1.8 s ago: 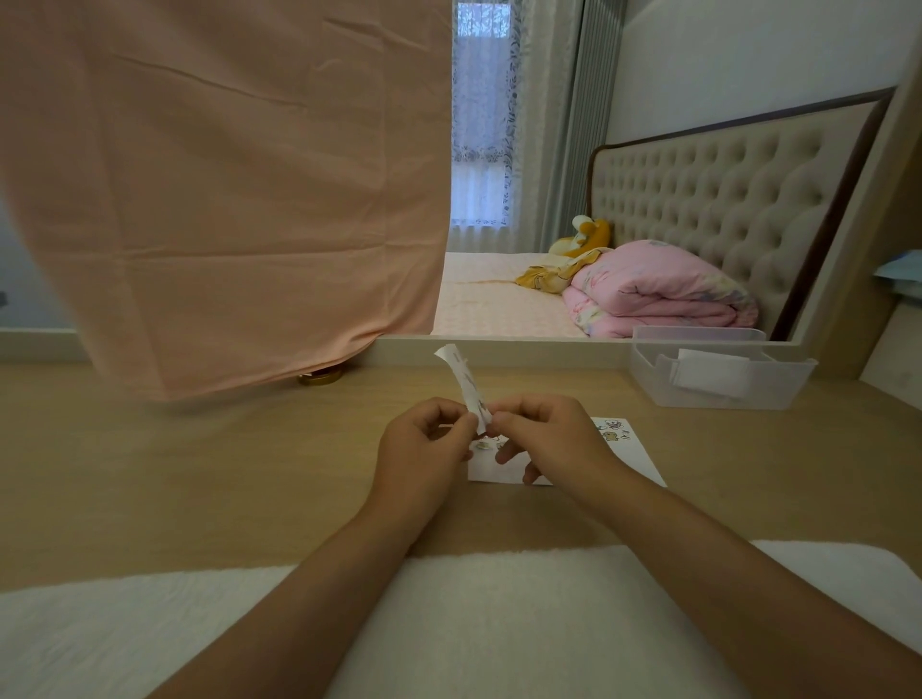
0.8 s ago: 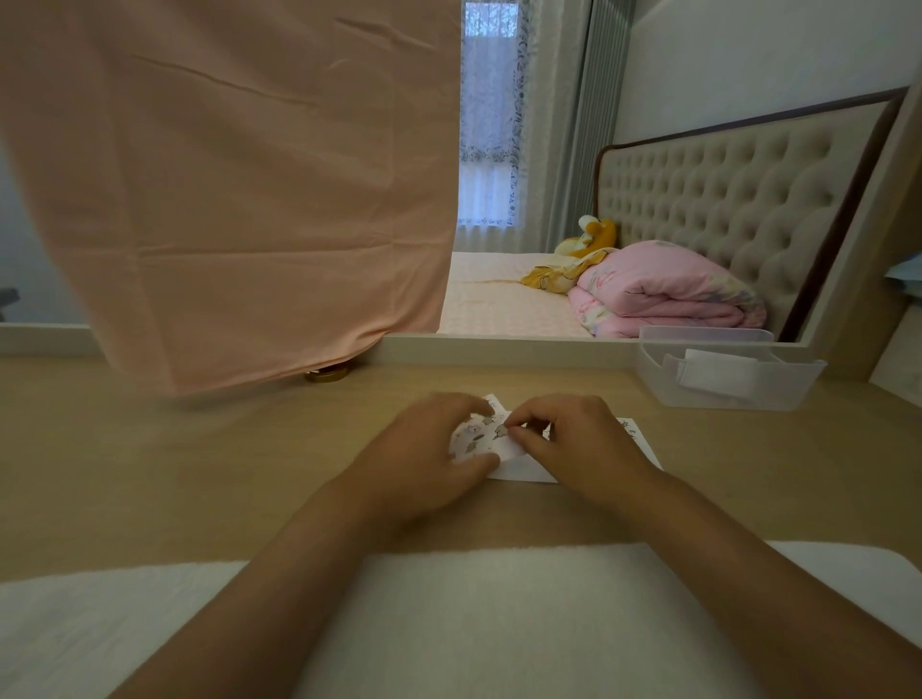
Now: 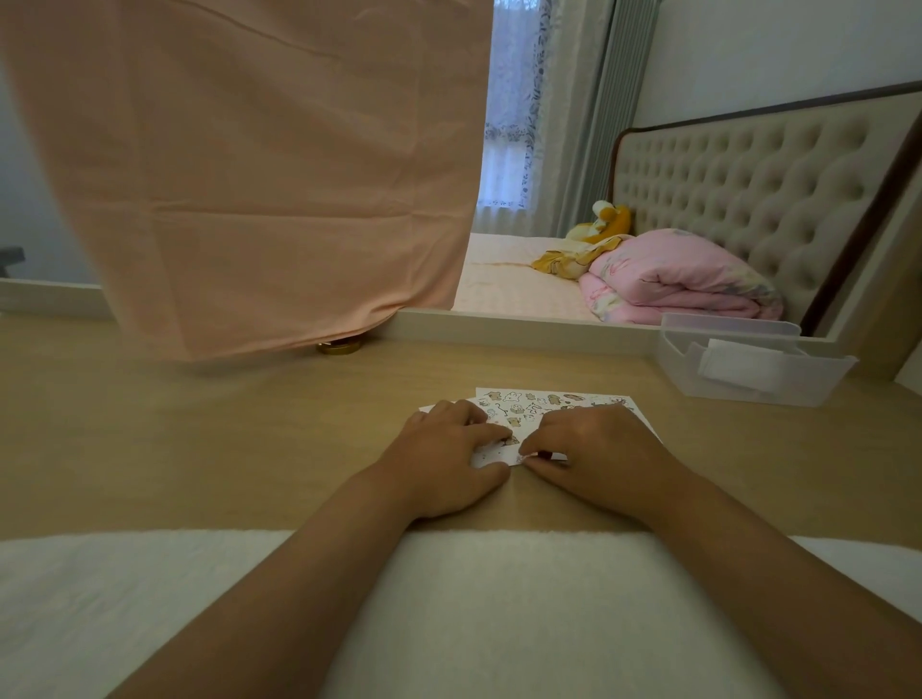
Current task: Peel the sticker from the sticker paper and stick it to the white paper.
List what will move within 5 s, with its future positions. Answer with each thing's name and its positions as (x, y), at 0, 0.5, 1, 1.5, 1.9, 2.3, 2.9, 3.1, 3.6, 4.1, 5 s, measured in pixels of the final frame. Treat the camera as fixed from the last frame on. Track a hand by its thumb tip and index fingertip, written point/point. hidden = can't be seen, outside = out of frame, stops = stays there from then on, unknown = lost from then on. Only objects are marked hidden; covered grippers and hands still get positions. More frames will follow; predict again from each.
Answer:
small cartoon sticker: (524, 457) (521, 413) (515, 414) (520, 416) (532, 412) (588, 371) (562, 409) (560, 409) (557, 410) (561, 410) (565, 413)
left hand: (506, 456)/(514, 422) (505, 396)/(517, 434) (503, 406)/(513, 422) (504, 404)/(508, 417) (516, 400)/(521, 409) (525, 364)/(538, 361) (533, 414)/(537, 400) (533, 412)/(538, 398) (532, 411)/(538, 398) (535, 409)/(561, 395) (550, 427)/(565, 409)
right hand: (528, 451)/(521, 456) (534, 400)/(551, 403) (528, 399)/(545, 411) (530, 410)/(528, 398) (536, 410)/(535, 412) (585, 372)/(591, 383) (561, 409)/(579, 419) (558, 410)/(581, 420) (556, 409)/(571, 413) (584, 392)/(574, 386) (580, 423)/(569, 410)

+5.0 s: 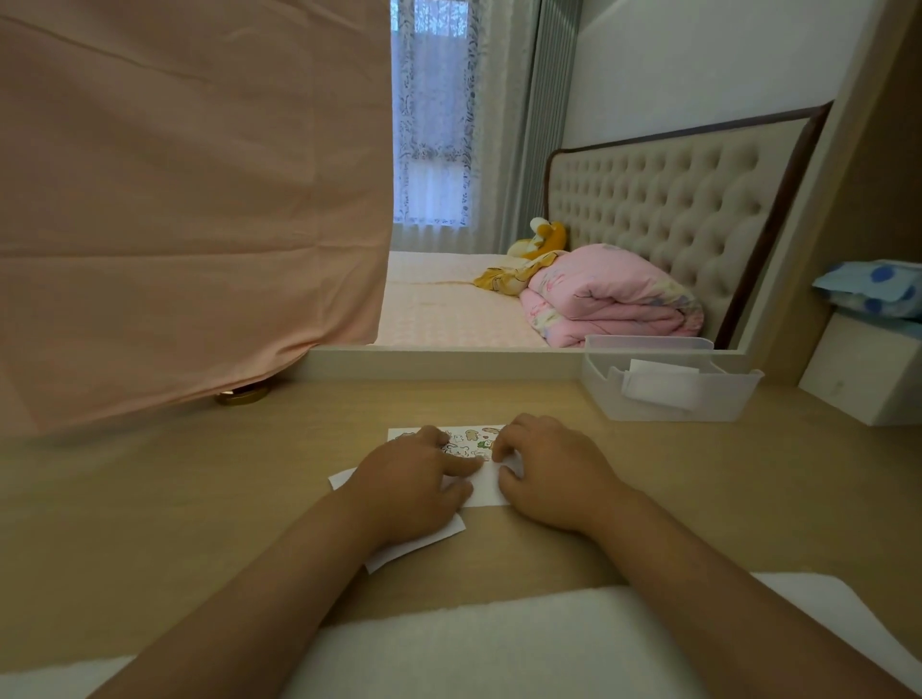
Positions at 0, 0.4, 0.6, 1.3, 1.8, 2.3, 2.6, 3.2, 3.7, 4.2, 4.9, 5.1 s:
cartoon sticker sheet: (398, 515) (398, 515) (398, 515) (423, 492) (435, 494) (427, 453) (416, 438) (412, 468) (410, 473) (412, 473) (421, 457) (419, 464)
left hand: (470, 473)/(487, 449) (466, 473)/(462, 438) (473, 480)/(461, 444) (418, 415)/(442, 402) (431, 519)/(421, 474) (390, 440)/(389, 485) (397, 463)/(397, 461) (401, 453)/(414, 451) (408, 456)/(421, 450) (410, 458)/(425, 446) (394, 448)/(410, 430) (390, 444)/(409, 433)
right hand: (502, 464)/(490, 450) (500, 470)/(480, 455) (490, 470)/(475, 445) (451, 471)/(441, 449) (450, 500)/(425, 462) (473, 432)/(472, 447) (439, 482)/(438, 460) (415, 451)/(407, 438) (420, 448)/(407, 452) (426, 443)/(418, 456) (416, 435)/(411, 436) (400, 454)/(405, 433)

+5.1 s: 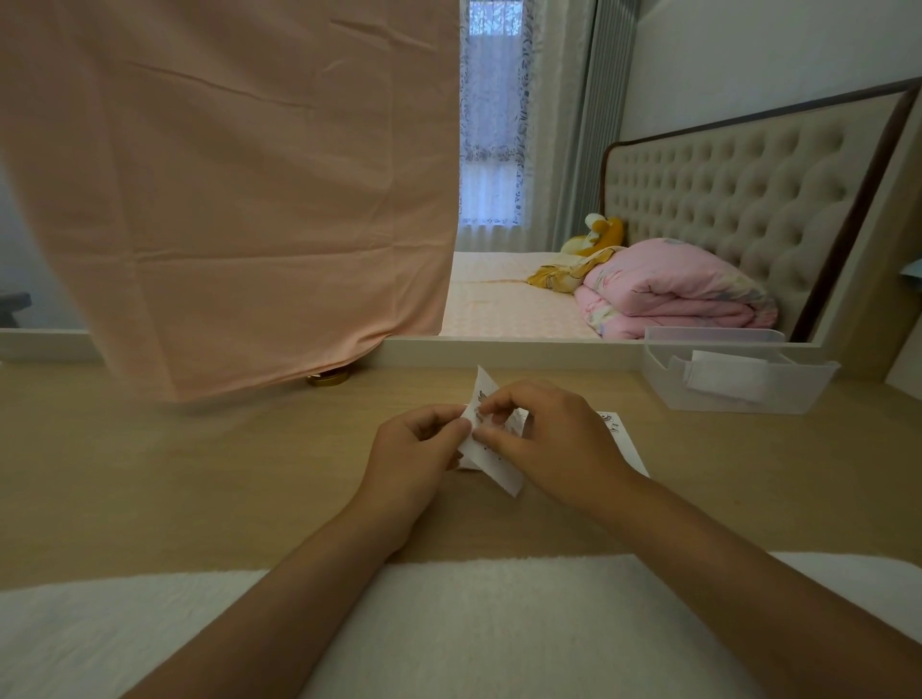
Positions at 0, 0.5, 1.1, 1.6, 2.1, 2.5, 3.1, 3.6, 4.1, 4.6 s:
cartoon sticker sheet: (491, 434) (495, 451) (498, 462) (503, 465) (493, 469) stops
small orange cartoon sticker: hidden (486, 417) (483, 422) (491, 412) (490, 415) (488, 426) (481, 417) (501, 416) (576, 417) (557, 431)
left hand: (465, 416)/(482, 406) (465, 421)/(489, 413) (457, 420)/(488, 417) (459, 429)/(492, 426) (467, 406)/(482, 437) (477, 422)/(494, 441) (473, 409)/(481, 426) (491, 408)/(504, 429) (536, 418)/(545, 410) (541, 428)/(547, 410)
right hand: (474, 424)/(477, 407) (492, 410)/(485, 415) (480, 427)/(479, 415) (496, 408)/(492, 415) (501, 402)/(514, 409) (502, 407)/(521, 419) (498, 404)/(490, 400) (505, 411)/(509, 425) (578, 414)/(586, 430) (558, 428)/(572, 439)

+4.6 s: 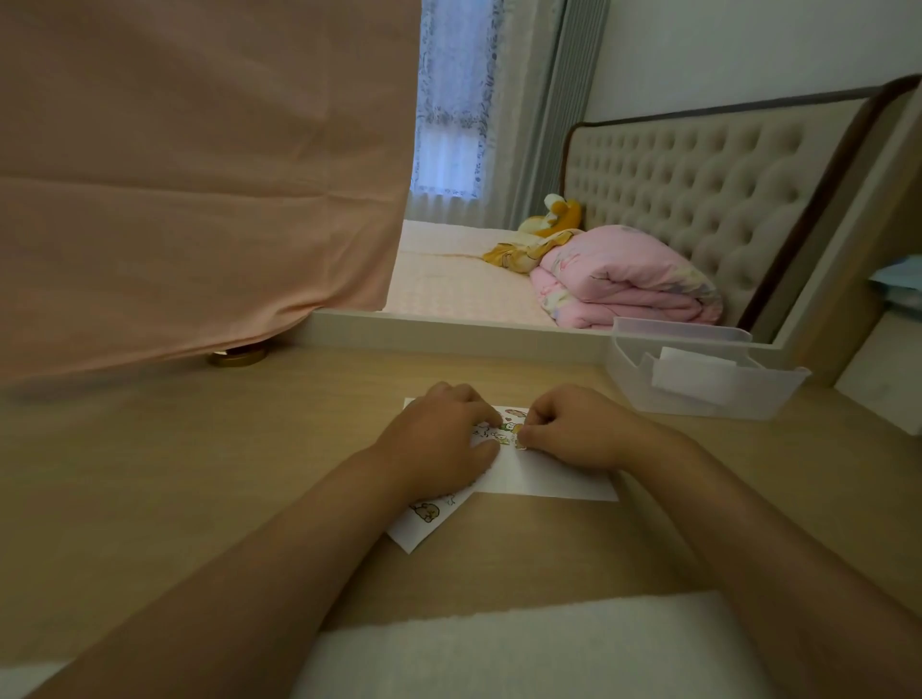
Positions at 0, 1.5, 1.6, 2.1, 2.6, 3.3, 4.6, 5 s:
cartoon sticker sheet: (429, 497) (429, 497) (429, 497) (429, 497) (429, 497) (376, 545) (415, 545) (409, 565)
left hand: (497, 432)/(505, 410) (516, 449)/(524, 422) (516, 452)/(523, 425) (519, 464)/(524, 433) (498, 467)/(482, 429) (413, 549)/(387, 434) (391, 441)/(417, 451) (406, 482)/(414, 474)
right hand: (516, 432)/(533, 447) (539, 457)/(514, 437) (540, 459)/(518, 442) (537, 456)/(518, 446) (509, 477)/(496, 438) (442, 507)/(438, 467) (409, 455)/(402, 435) (407, 459)/(403, 447)

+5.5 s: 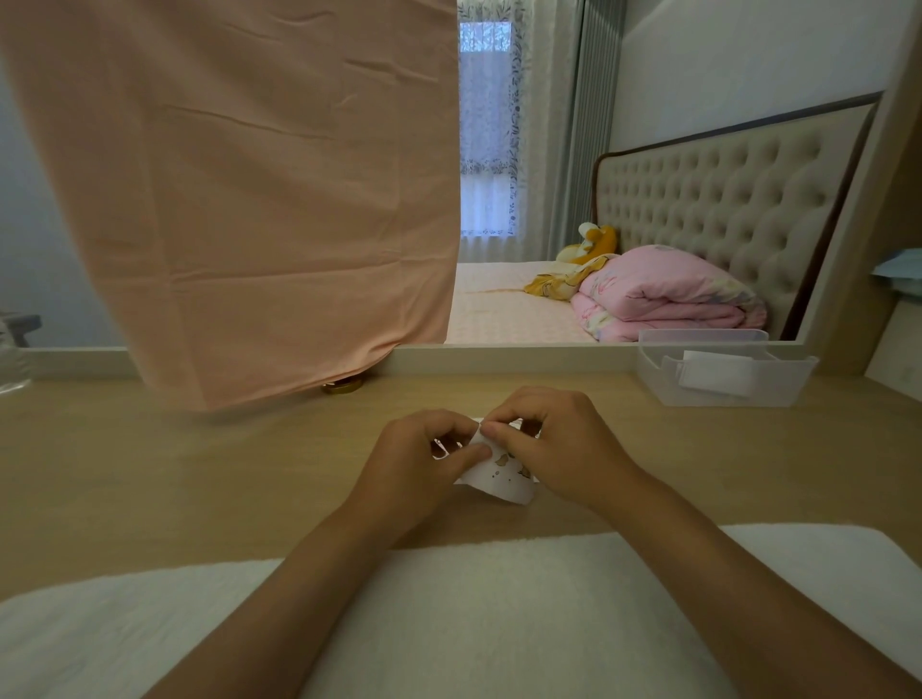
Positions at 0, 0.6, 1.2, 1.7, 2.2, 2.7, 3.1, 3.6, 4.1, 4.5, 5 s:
cartoon sticker sheet: (497, 463) (488, 444) (484, 453) (487, 449) (488, 441) (484, 430) (488, 428) (486, 426) (490, 438) (491, 453) (485, 450)
left hand: (483, 445)/(489, 440) (470, 420)/(485, 417) (470, 420)/(485, 421) (468, 419)/(483, 418) (475, 409)/(491, 414) (472, 415)/(489, 418) (471, 416)/(486, 419) (466, 411)/(479, 417) (489, 430)/(491, 412) (482, 429)/(491, 418) (474, 433)/(482, 415)
right hand: (487, 425)/(481, 428) (490, 421)/(480, 409) (486, 419)/(477, 417) (491, 410)/(480, 413) (484, 418)/(483, 416) (481, 415)/(478, 416) (483, 416)/(478, 409) (478, 420)/(479, 405) (488, 417)/(481, 402) (491, 414)/(482, 415) (490, 408)/(486, 414)

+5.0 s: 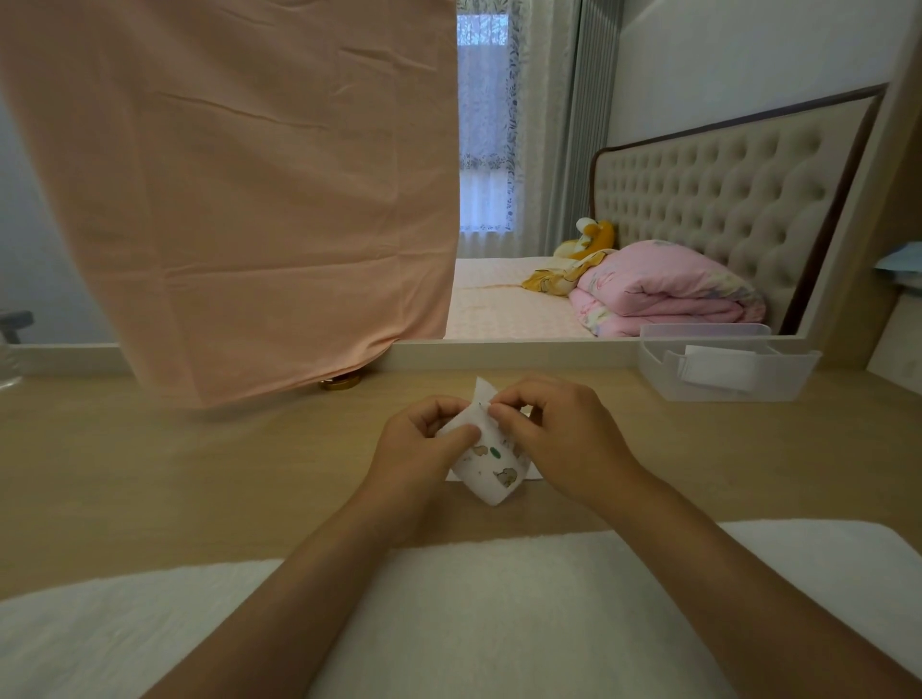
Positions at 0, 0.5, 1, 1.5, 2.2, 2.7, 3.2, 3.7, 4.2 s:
cartoon sticker sheet: (487, 447) (479, 450) (463, 423) (462, 432) (393, 433) stops
small outlined cartoon sticker: (487, 406) (491, 416) (487, 419) (478, 424) (478, 414) (474, 437) (488, 444) (534, 400) (540, 436)
left hand: (476, 430)/(484, 412) (461, 435)/(482, 406) (450, 424)/(470, 409) (469, 433)/(480, 423) (454, 390)/(463, 425) (461, 423)/(478, 451) (480, 428)/(489, 450) (478, 407)/(496, 408) (522, 449)/(513, 423)
right hand: (493, 404)/(488, 410) (495, 413)/(490, 424) (493, 419)/(487, 420) (473, 428)/(477, 424) (488, 407)/(513, 416) (471, 438)/(480, 414) (492, 437)/(492, 439) (544, 398)/(541, 406) (540, 435)/(552, 442)

